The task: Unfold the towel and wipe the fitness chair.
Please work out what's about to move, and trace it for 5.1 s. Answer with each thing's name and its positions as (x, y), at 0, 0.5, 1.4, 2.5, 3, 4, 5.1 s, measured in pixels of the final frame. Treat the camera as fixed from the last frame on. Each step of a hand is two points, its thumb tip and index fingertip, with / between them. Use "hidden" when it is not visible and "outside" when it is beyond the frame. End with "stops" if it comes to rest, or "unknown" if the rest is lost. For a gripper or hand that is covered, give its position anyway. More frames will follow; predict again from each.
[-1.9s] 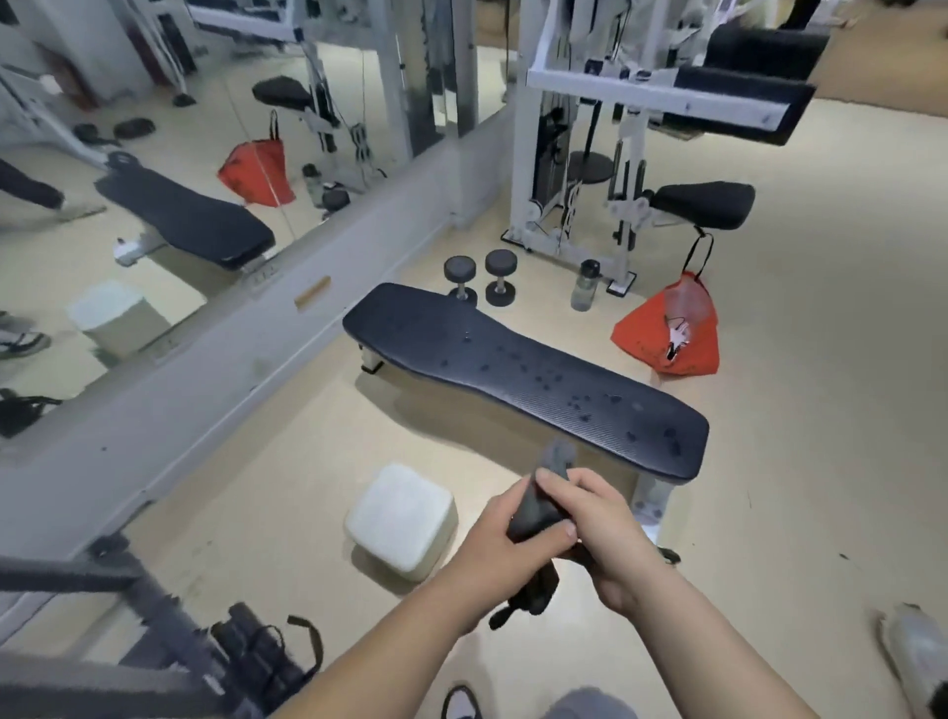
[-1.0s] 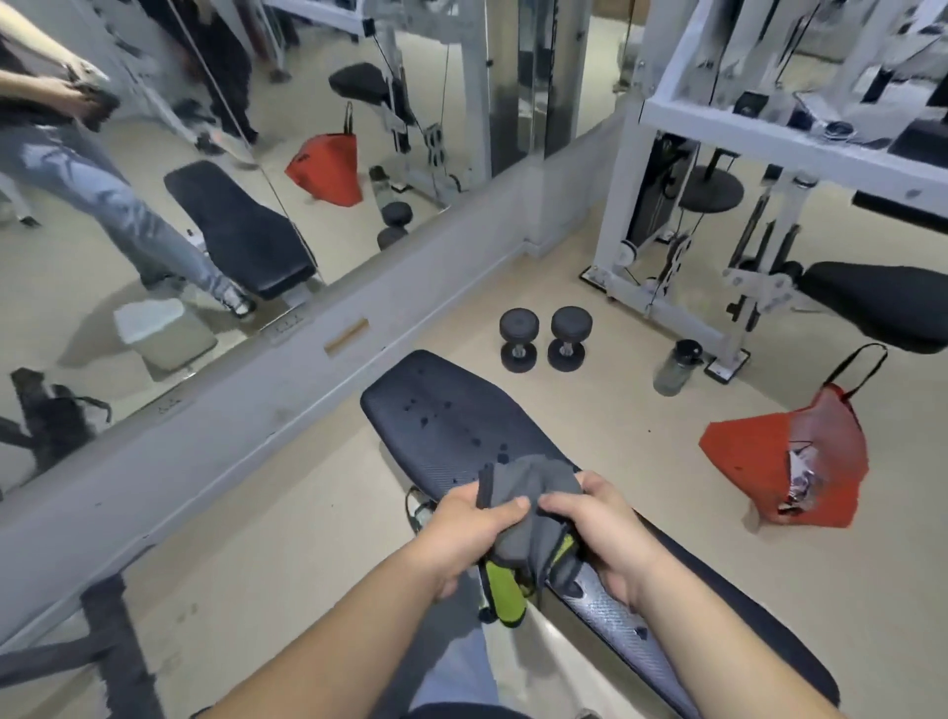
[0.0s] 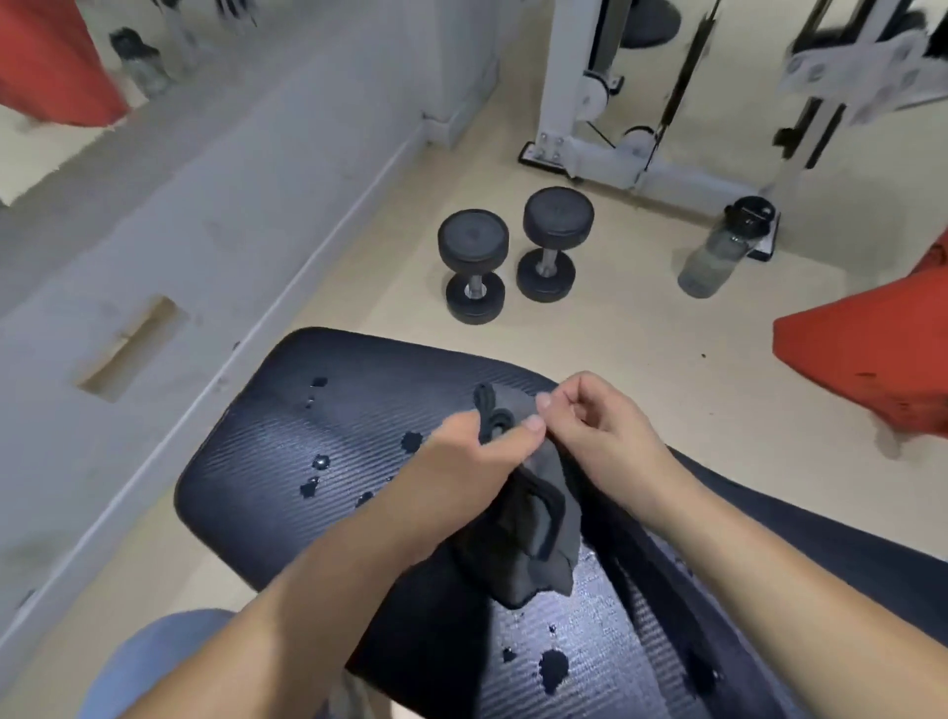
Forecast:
dark gray towel with green trim: (521, 504) (464, 541) (313, 412) (362, 480) (330, 470) (380, 508) (480, 475)
left hand: (545, 421)/(534, 451) (492, 448)/(481, 458) (365, 441)/(373, 390) (383, 534)/(408, 472) (363, 507)/(365, 442) (427, 552)/(437, 484) (529, 536)/(546, 472)
right hand: (535, 395)/(553, 421) (534, 430)/(556, 451) (451, 406)/(454, 410) (465, 404)/(452, 382) (504, 462)/(537, 398) (550, 453)/(541, 409) (561, 454)/(585, 413)

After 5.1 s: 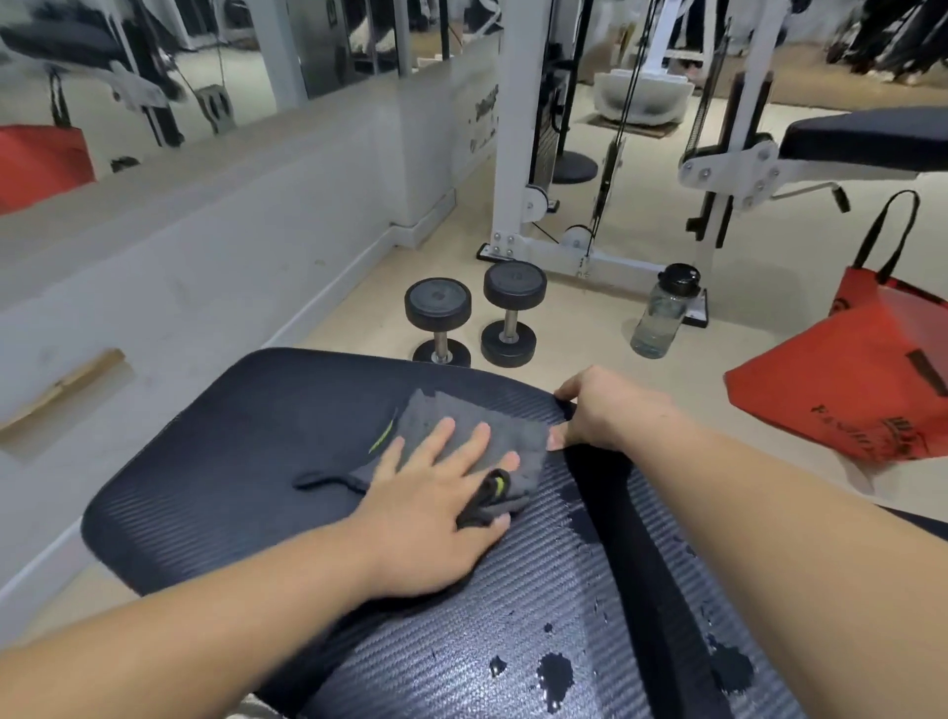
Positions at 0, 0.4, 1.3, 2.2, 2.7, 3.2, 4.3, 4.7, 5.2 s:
dark gray towel with green trim: (452, 457) (461, 469) (577, 441) (525, 485) (512, 644) (454, 607) (356, 599) (490, 604) (678, 559)
left hand: (510, 519)/(522, 452) (507, 536)/(524, 469) (611, 481)/(620, 423) (537, 545)/(589, 470) outside/(570, 615) (450, 687)/(495, 571) (346, 670)/(398, 556) (508, 669)/(542, 560) (722, 617)/(746, 534)
right hand: (537, 443)/(557, 409) (530, 440)/(552, 395) (701, 469)/(692, 472) (697, 475)/(691, 465) (619, 558)/(595, 541) (627, 574)/(582, 556) (502, 605)/(500, 576) (639, 537)/(627, 509) (857, 511)/(823, 508)

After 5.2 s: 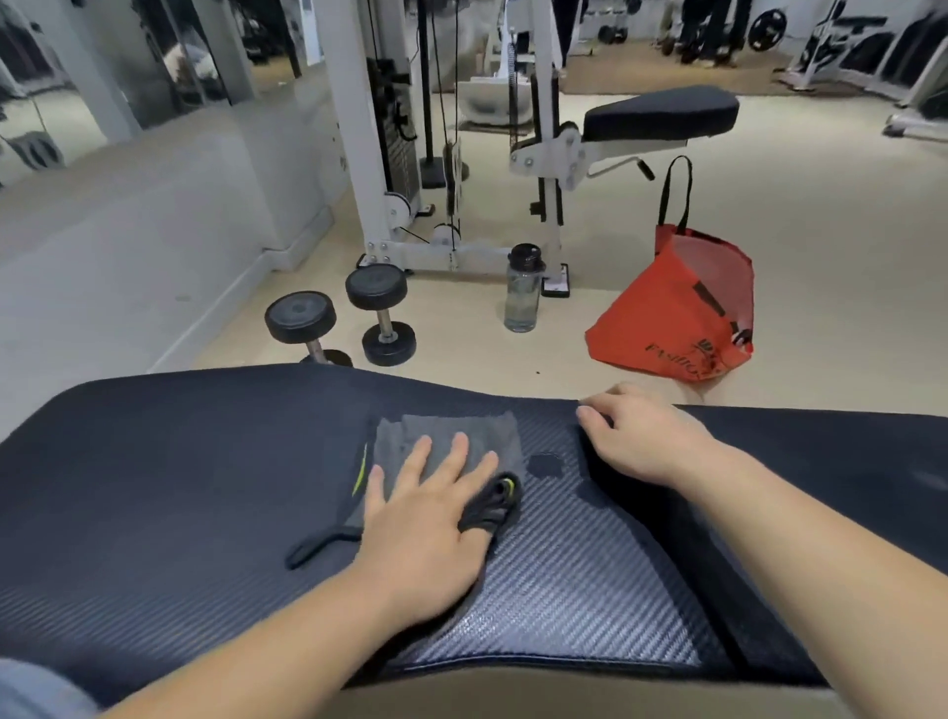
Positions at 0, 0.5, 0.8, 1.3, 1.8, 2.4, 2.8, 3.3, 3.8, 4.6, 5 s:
dark gray towel with green trim: (441, 474) (520, 465) (508, 526) (386, 505) (363, 521) (372, 475) (418, 480) (485, 606) (617, 488) (707, 458) (715, 449)
left hand: (476, 510)/(494, 442) (513, 513)/(562, 449) (511, 601)/(568, 514) (373, 560)/(424, 476) (279, 489)/(316, 468) (306, 461)/(339, 435) (344, 484)/(378, 449) (468, 460)/(506, 445) (543, 439)/(567, 422) (560, 439)/(558, 433) (568, 446)/(573, 423)
right hand: (582, 406)/(577, 413) (589, 420)/(571, 418) (572, 411)/(565, 419) (481, 477)/(468, 459) (337, 600)/(346, 502) (345, 535)/(371, 481) (392, 528)/(411, 477) (534, 662)/(486, 618) (611, 521)/(604, 473) (673, 483)/(697, 461) (688, 471)/(705, 451)

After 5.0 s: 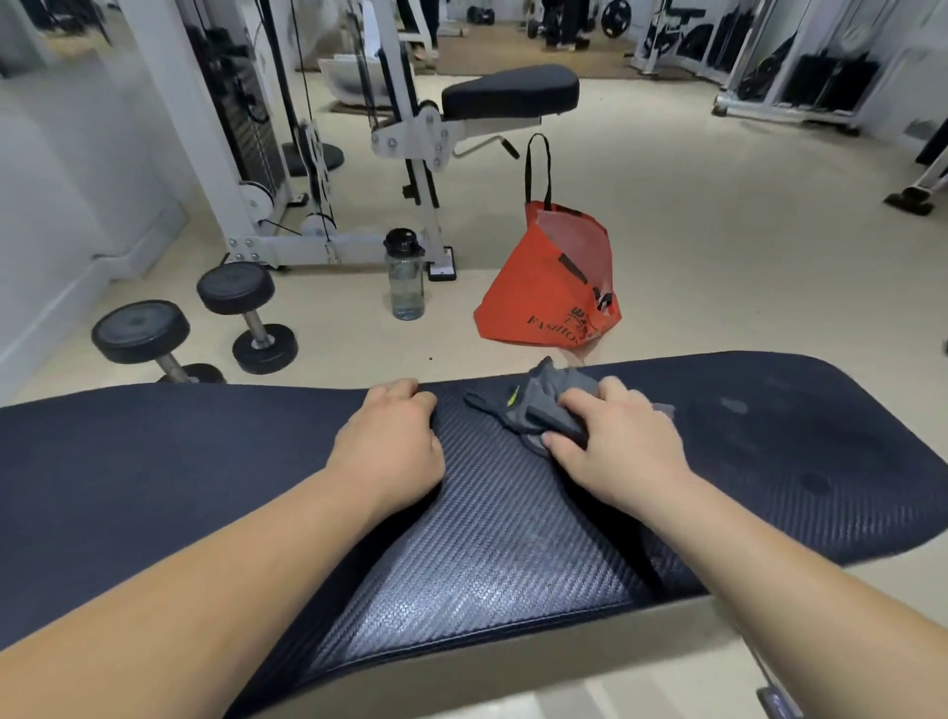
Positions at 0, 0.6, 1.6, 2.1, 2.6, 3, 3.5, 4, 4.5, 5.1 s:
dark gray towel with green trim: (560, 408) (514, 444) (620, 405) (663, 392) (663, 399) (665, 428) (697, 475) (782, 440) (764, 406) (831, 364)
left hand: (424, 429)/(432, 405) (453, 430)/(474, 393) (528, 390)/(530, 386) (551, 408)/(527, 389) (568, 416)/(528, 405) (561, 415)/(562, 395) (607, 432)/(630, 413) (645, 428)/(677, 403) (701, 414)/(680, 412) (701, 412)/(690, 397)
right hand: (537, 433)/(554, 411) (518, 480)/(512, 442) (626, 421)/(627, 392) (658, 409)/(665, 390) (649, 422)/(652, 394) (647, 451)/(651, 424) (715, 498)/(708, 465) (771, 461)/(773, 440) (762, 419)/(769, 407) (821, 371)/(833, 371)

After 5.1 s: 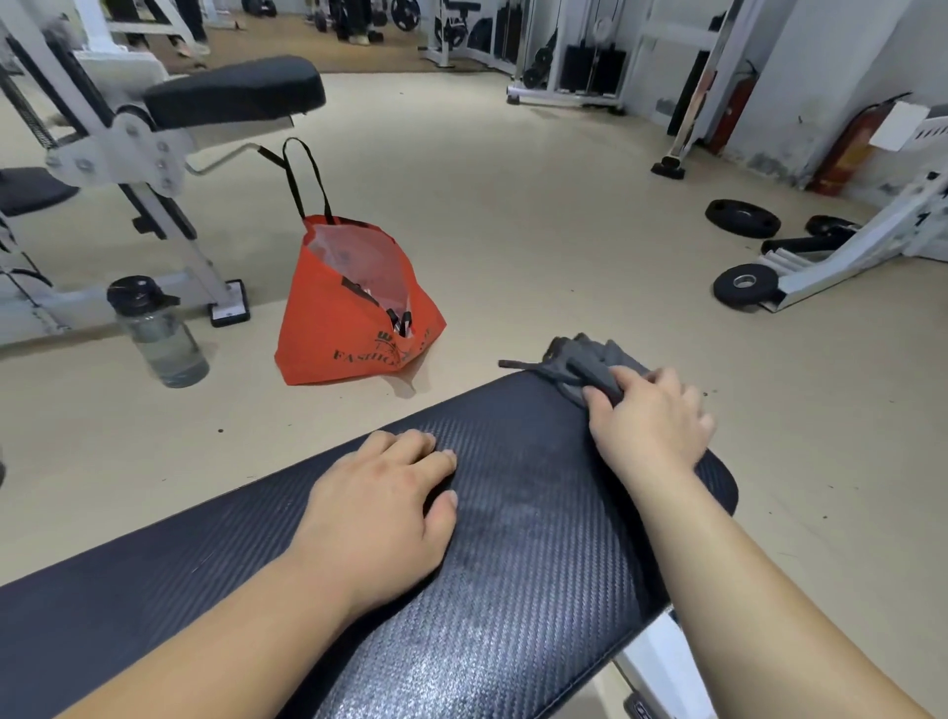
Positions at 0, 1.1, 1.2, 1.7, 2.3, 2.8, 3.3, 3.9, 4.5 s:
dark gray towel with green trim: (595, 374) (457, 448) (361, 439) (257, 580) outside (60, 662) outside outside outside
left hand: (457, 490)/(455, 460) (441, 485)/(459, 438) (366, 467)/(361, 427) (281, 667)/(267, 626) outside outside/(125, 610) outside outside outside
right hand: (587, 386)/(601, 379) (557, 420)/(537, 405) (541, 425)/(520, 416) (393, 479)/(380, 475) (163, 623)/(158, 610) (163, 536)/(136, 527) outside outside outside

